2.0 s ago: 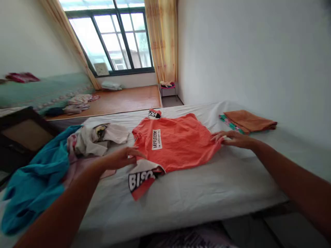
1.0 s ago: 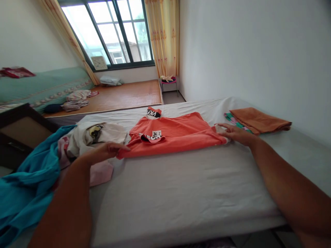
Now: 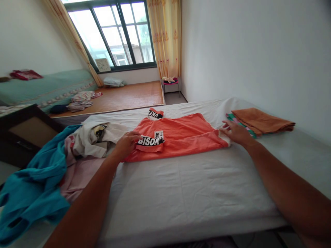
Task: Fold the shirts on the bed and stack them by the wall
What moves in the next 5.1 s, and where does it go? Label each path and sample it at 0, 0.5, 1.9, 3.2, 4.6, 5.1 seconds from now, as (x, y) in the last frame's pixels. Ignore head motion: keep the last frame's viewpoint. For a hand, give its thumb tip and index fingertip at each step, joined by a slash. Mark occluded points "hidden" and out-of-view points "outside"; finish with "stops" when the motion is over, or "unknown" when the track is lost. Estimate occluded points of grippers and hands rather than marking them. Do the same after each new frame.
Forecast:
left hand: (137, 141)/(145, 141) (159, 149)/(160, 140) (157, 149)/(158, 139) (126, 137)/(127, 137) (144, 126)/(143, 130) (149, 114)/(147, 114)
right hand: (218, 129)/(217, 125) (203, 139)/(198, 134) (203, 142)/(198, 135) (201, 138)/(196, 132) (198, 114)/(199, 113) (199, 115)/(198, 115)

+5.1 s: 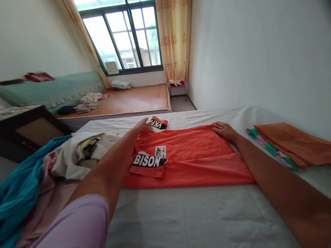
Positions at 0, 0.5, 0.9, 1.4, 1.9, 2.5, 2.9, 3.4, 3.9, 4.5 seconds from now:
orange-red printed T-shirt: (186, 156) (185, 157) (184, 157) (186, 156) (186, 162) (182, 163) (179, 160) (178, 162) stops
left hand: (151, 123)/(149, 122) (129, 151)/(130, 142) (133, 149)/(132, 150) (157, 125)/(155, 123) (143, 153)/(145, 150) (127, 150)/(136, 147) (135, 143)/(138, 143) (135, 177)/(144, 174) (146, 159)/(150, 160) (158, 160)/(158, 159)
right hand: (212, 128)/(211, 127) (212, 129)/(212, 127) (213, 129)/(212, 127) (213, 129)/(212, 128) (228, 143)/(225, 139) (225, 145)/(216, 145) (205, 146)/(202, 140) (207, 146)/(202, 140) (207, 146)/(203, 140) (200, 150)/(195, 143)

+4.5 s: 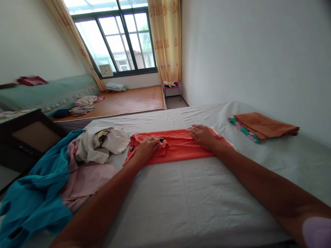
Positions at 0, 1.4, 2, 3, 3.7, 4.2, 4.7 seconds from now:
orange-red printed T-shirt: (176, 146) (180, 145) (177, 146) (178, 144) (157, 148) (153, 149) (154, 147)
left hand: (159, 143)/(159, 144) (155, 140)/(157, 136) (156, 142)/(157, 138) (160, 144)/(162, 139) (133, 132)/(138, 136) (135, 141)/(134, 131) (147, 143)/(151, 139)
right hand: (191, 134)/(187, 130) (213, 125)/(208, 124) (203, 136)/(197, 135) (215, 131)/(221, 132) (148, 127)/(152, 125) (149, 127)/(147, 128) (152, 152)/(151, 143)

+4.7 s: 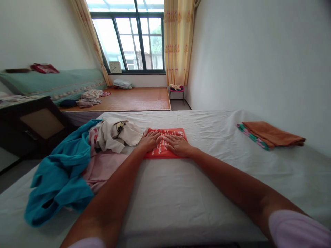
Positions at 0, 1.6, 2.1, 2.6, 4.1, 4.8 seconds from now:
orange-red printed T-shirt: (165, 143) (221, 137) (280, 95) (275, 125) stops
right hand: (166, 147)/(164, 139) (221, 132)/(218, 131) (262, 100)/(261, 98) (303, 132)/(311, 130) (200, 146)/(194, 143) (199, 145)/(193, 143)

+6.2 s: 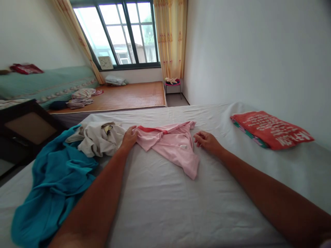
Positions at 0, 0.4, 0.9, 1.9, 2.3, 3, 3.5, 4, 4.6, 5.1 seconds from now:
pink T-shirt with red collar: (171, 145) (175, 143) (182, 150) (173, 144) (174, 149) (175, 155) (176, 158) (176, 153) stops
left hand: (138, 131)/(137, 127) (141, 140)/(144, 141) (172, 143)/(173, 138) (158, 152)/(160, 146) (154, 166)/(157, 165) (148, 131)/(148, 129) (159, 143)/(162, 141) (136, 130)/(141, 122) (147, 136)/(148, 132) (148, 137)/(151, 134)
right hand: (194, 136)/(195, 138) (198, 136)/(196, 132) (210, 138)/(212, 138) (202, 160)/(197, 149) (221, 163)/(214, 162) (197, 128)/(198, 121) (205, 143)/(200, 139) (204, 123)/(202, 113) (197, 127)/(197, 121) (204, 129)/(199, 125)

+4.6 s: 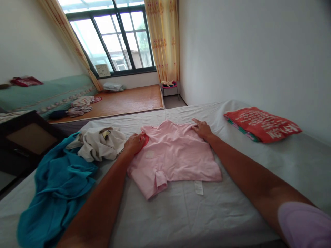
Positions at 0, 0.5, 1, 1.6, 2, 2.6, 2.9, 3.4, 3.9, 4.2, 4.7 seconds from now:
pink T-shirt with red collar: (173, 154) (173, 152) (172, 152) (175, 154) (174, 147) (175, 151) (176, 151) (177, 150) (176, 152) (178, 152) (176, 147)
left hand: (144, 138)/(145, 135) (145, 139)/(148, 136) (133, 189)/(144, 179) (143, 161)/(145, 162) (141, 155)/(144, 147) (144, 137)/(145, 136) (154, 129)/(151, 133) (154, 123)/(153, 117) (150, 132)/(152, 127) (157, 130)/(157, 127) (154, 119)/(154, 119)
right hand: (192, 127)/(191, 121) (198, 128)/(194, 124) (221, 179)/(211, 172) (217, 164)/(214, 162) (212, 155)/(207, 144) (200, 128)/(199, 125) (196, 128)/(197, 127) (198, 126)/(198, 123) (204, 132)/(201, 128) (202, 132)/(200, 130) (206, 122)/(205, 120)

